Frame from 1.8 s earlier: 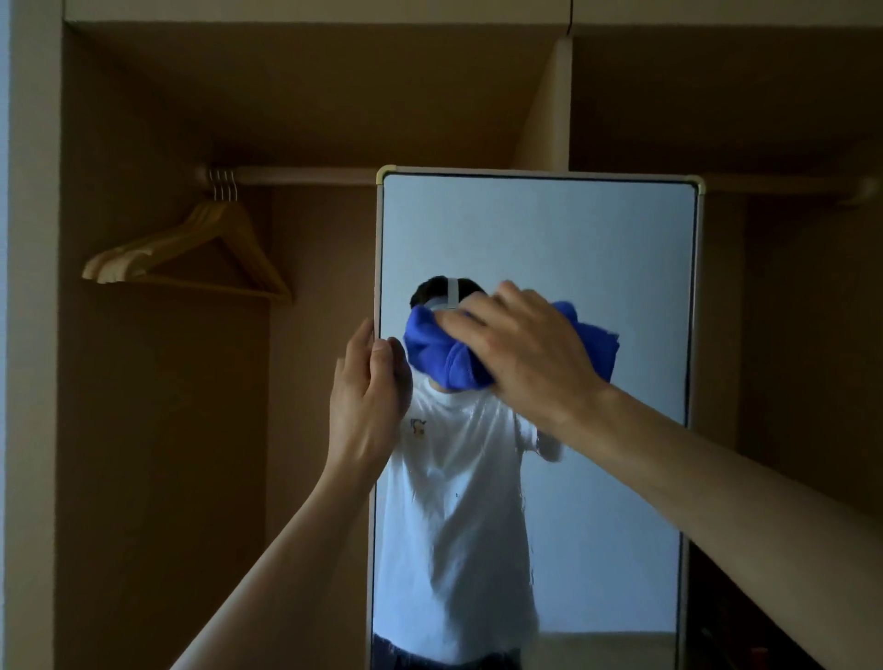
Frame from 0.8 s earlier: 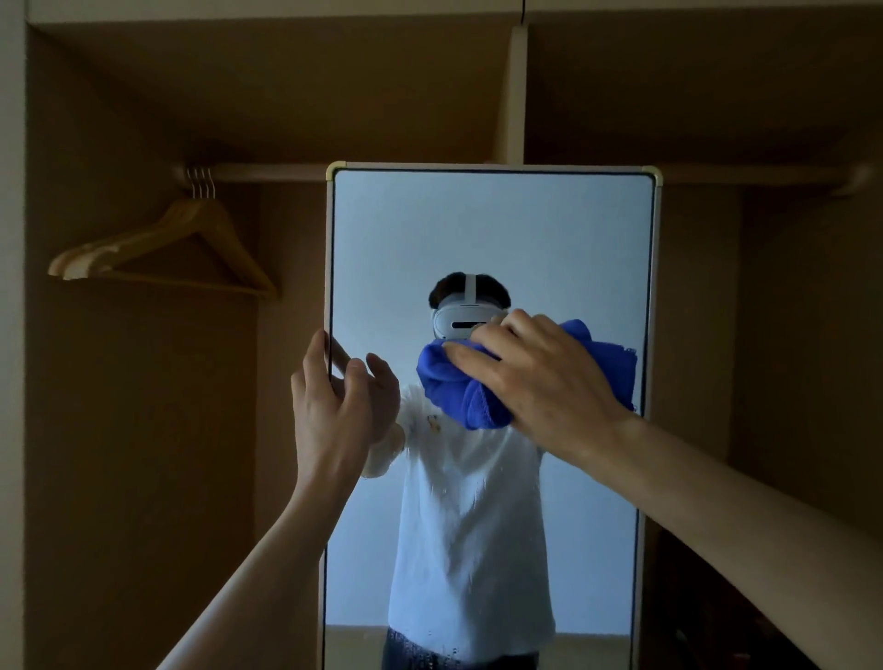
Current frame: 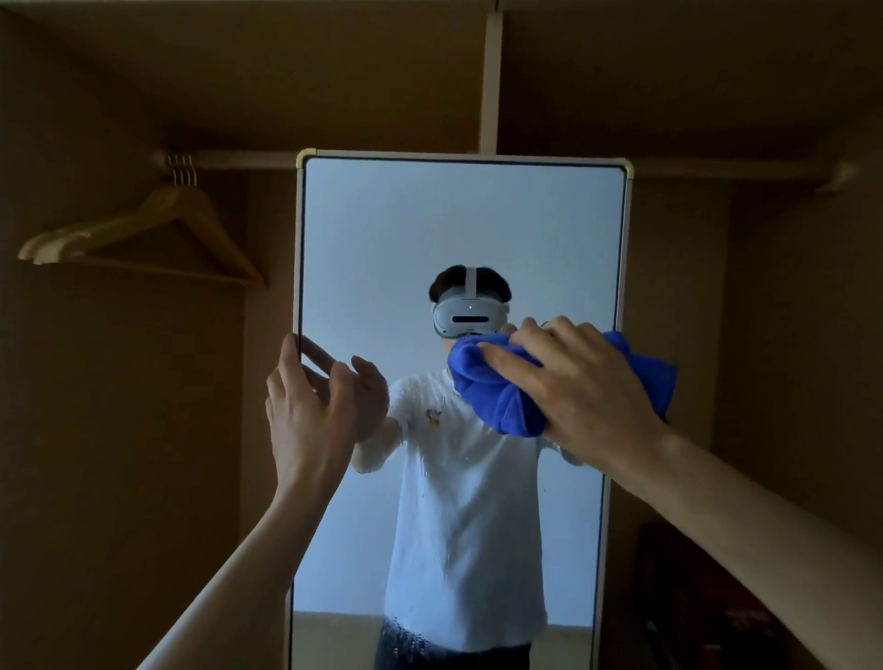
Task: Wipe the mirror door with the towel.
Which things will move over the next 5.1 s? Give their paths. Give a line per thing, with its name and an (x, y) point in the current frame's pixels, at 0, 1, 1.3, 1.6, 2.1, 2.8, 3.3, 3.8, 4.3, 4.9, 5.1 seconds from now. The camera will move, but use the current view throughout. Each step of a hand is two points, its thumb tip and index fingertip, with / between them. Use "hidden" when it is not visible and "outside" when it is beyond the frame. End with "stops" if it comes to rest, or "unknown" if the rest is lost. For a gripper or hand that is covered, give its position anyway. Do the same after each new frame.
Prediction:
blue towel: (527, 390) (562, 394) (582, 350) (568, 345) (424, 329) (323, 340) (523, 337) (570, 361) (394, 373) (324, 463) (325, 501)
left hand: (336, 361)/(288, 329) (336, 366)/(289, 335) (331, 361)/(287, 332) (335, 352)/(291, 327) (292, 353)/(292, 327) (285, 348)/(300, 334) (305, 365)/(293, 335) (314, 396)/(288, 354) (287, 426)/(290, 377) (242, 409)/(304, 412) (251, 411)/(304, 415)
right hand: (533, 376)/(495, 344) (570, 379)/(555, 341) (590, 329)/(591, 300) (576, 324)/(604, 287) (434, 321)/(446, 281) (331, 310)/(349, 281) (594, 314)/(671, 263) (590, 347)/(609, 299) (411, 374)/(379, 330) (336, 446)/(305, 415) (327, 491)/(303, 459)

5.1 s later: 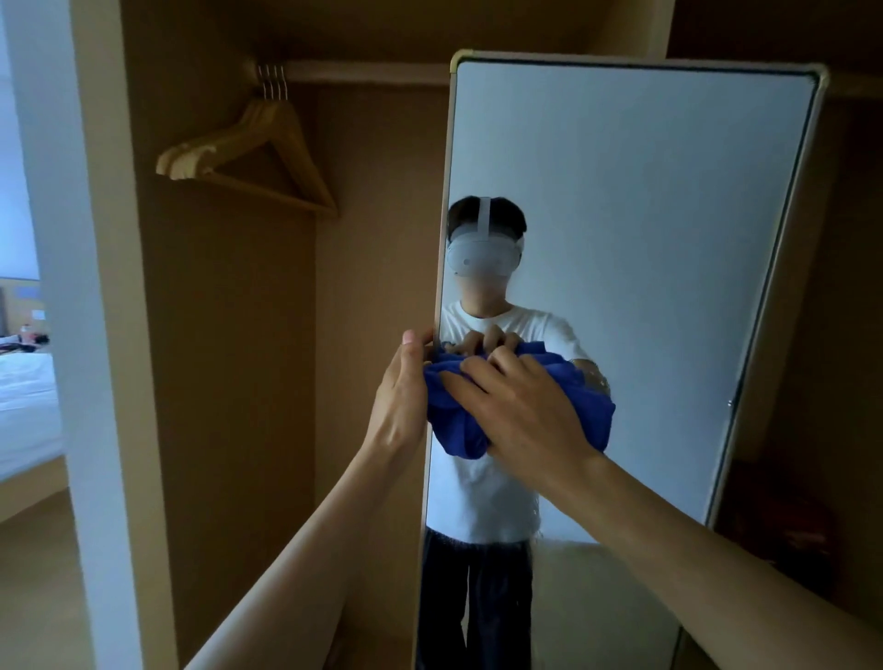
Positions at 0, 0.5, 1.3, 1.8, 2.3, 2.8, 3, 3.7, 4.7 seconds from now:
blue towel: (476, 414) (501, 299) (525, 356) (564, 361) (611, 330) (628, 388) (634, 408) (684, 378) (697, 406)
left hand: (407, 330)/(445, 337) (412, 330)/(447, 328) (438, 347)/(453, 342) (465, 360)/(435, 335) (483, 369)/(429, 337) (489, 374)/(432, 342) (491, 375)/(432, 343) (486, 377)/(430, 346) (483, 382)/(431, 348)
right hand: (475, 406)/(453, 377) (512, 290)/(490, 267) (526, 341)/(499, 308) (568, 351)/(540, 329) (616, 321)/(589, 292) (631, 379)/(605, 352) (632, 401)/(604, 377) (678, 367)/(654, 336) (710, 394)/(689, 356)

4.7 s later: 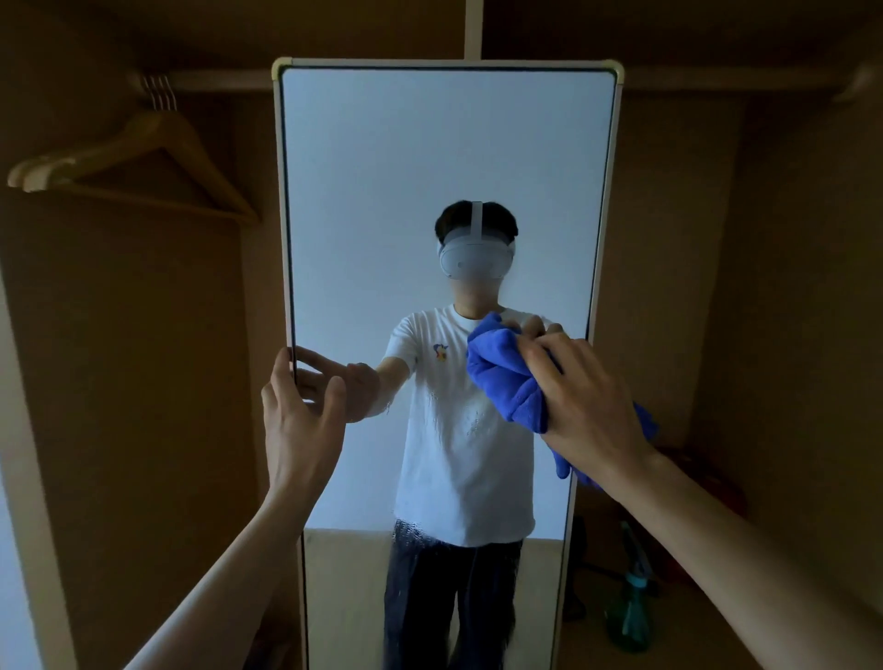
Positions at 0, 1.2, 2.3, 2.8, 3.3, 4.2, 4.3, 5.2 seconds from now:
blue towel: (531, 391) (367, 357) (432, 359) (447, 365) (464, 372) (326, 425) (324, 461) (341, 427)
left hand: (333, 377)/(284, 347) (274, 352)/(283, 324) (288, 365)/(284, 338) unknown
right hand: (544, 380)/(523, 344) (370, 355)/(391, 295) (423, 336)/(453, 309) unknown

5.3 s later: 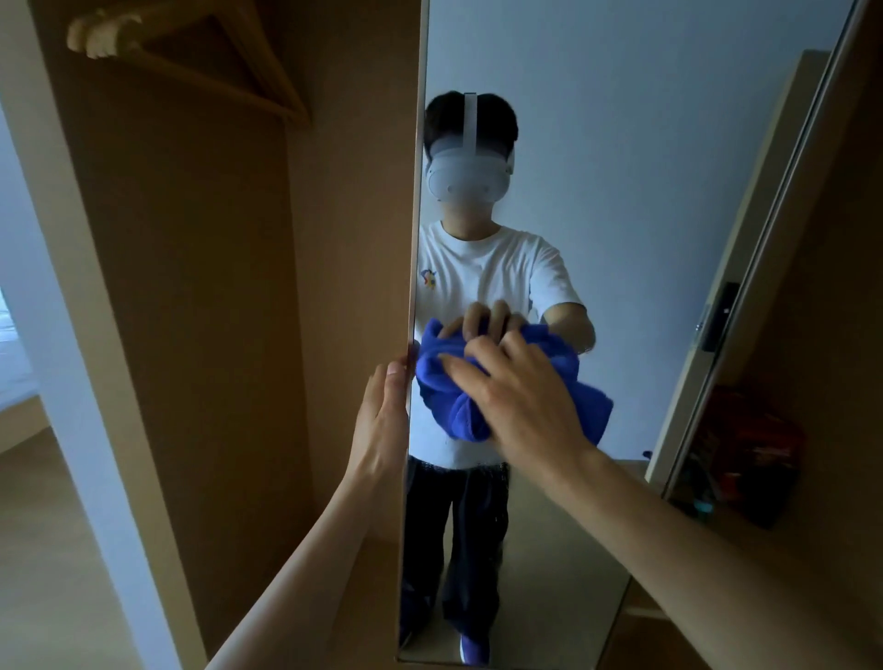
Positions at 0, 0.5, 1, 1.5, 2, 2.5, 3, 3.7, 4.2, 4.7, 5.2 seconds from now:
blue towel: (477, 395) (528, 345) (542, 411) (590, 350) (592, 403) (648, 351) (635, 429) (697, 354) (669, 434) (699, 402) (648, 397)
left hand: (391, 360)/(421, 355) (425, 371)/(426, 358) (438, 385)/(417, 359) (454, 396)/(403, 358) (457, 397)/(402, 362) (458, 406)/(404, 369) (465, 408)/(405, 373) (461, 414)/(405, 377) (453, 417)/(404, 379) (454, 405)/(404, 376) (439, 400)/(406, 366)
right hand: (487, 394)/(449, 356) (530, 331)/(502, 294) (542, 404)/(513, 378) (589, 338)/(559, 301) (587, 392)/(560, 371) (647, 339)/(614, 311) (630, 428)/(605, 393) (696, 344)/(677, 311) (667, 435)/(667, 405) (705, 386)/(728, 383) (650, 356)/(651, 388)

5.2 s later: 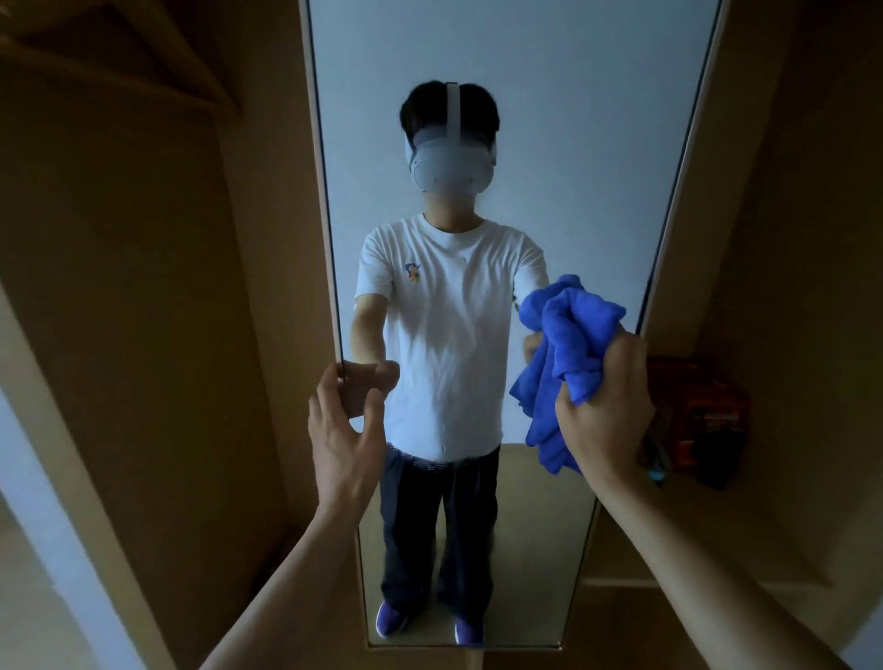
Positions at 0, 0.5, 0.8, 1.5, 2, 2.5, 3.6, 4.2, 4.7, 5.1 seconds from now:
blue towel: (568, 373) (426, 374) (334, 380) (469, 382) (612, 385) (574, 380) (386, 453) (392, 453) (411, 477) (397, 479)
left hand: (371, 392)/(337, 361) (330, 385)/(344, 360) (312, 385)/(347, 395) (353, 392)/(344, 372) (366, 402)/(351, 388) (346, 403)/(341, 377) (311, 407)/(353, 407) (319, 413)/(352, 408) (327, 436)/(354, 420) (317, 437)/(360, 439)
right hand: (565, 333)/(573, 364) (419, 370)/(450, 324) (341, 376)/(360, 328) (467, 379)/(491, 328) (664, 357)/(673, 361) (577, 348)/(588, 365) (379, 458)/(361, 416) (386, 463)/(370, 418) (404, 486)/(384, 442) (391, 486)/(372, 439)

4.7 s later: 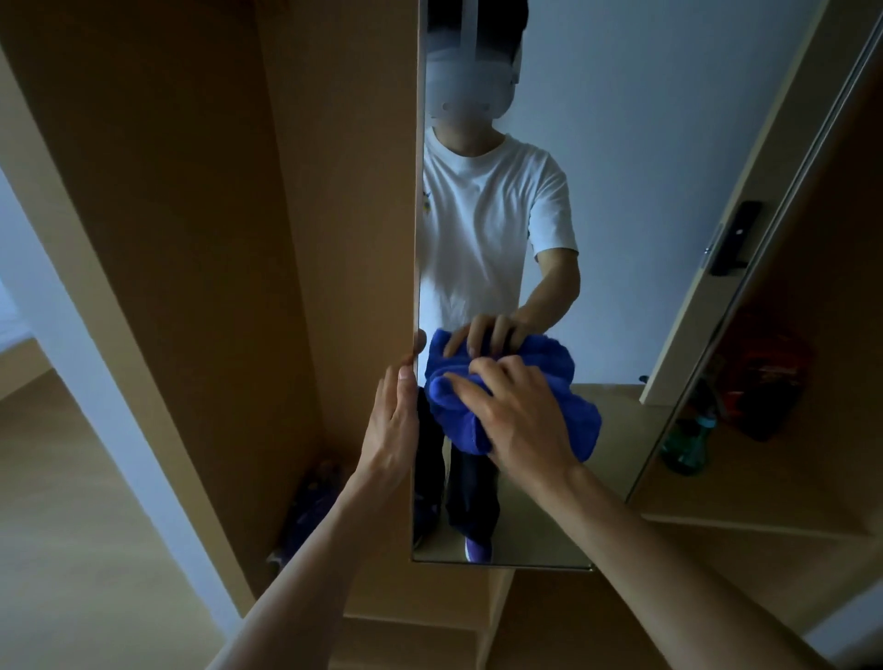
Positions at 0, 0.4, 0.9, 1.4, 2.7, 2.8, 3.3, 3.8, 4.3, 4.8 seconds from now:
blue towel: (483, 407) (470, 409) (457, 428) (501, 371) (569, 364) (564, 386) (594, 402) (614, 409) (644, 396) (644, 432)
left hand: (402, 362)/(424, 349) (393, 362)/(435, 367) (381, 365)/(421, 370) (392, 369)/(424, 367) (461, 407)/(408, 366) (463, 407)/(409, 367) (488, 414)/(409, 372) (480, 412)/(406, 375) stops
right hand: (474, 416)/(457, 372) (461, 416)/(446, 368) (438, 450)/(428, 406) (497, 377)/(478, 333) (560, 360)/(540, 326) (555, 385)/(532, 350) (583, 402)/(562, 367) (607, 402)/(583, 376) (635, 391)/(617, 358) (633, 434)/(618, 402)

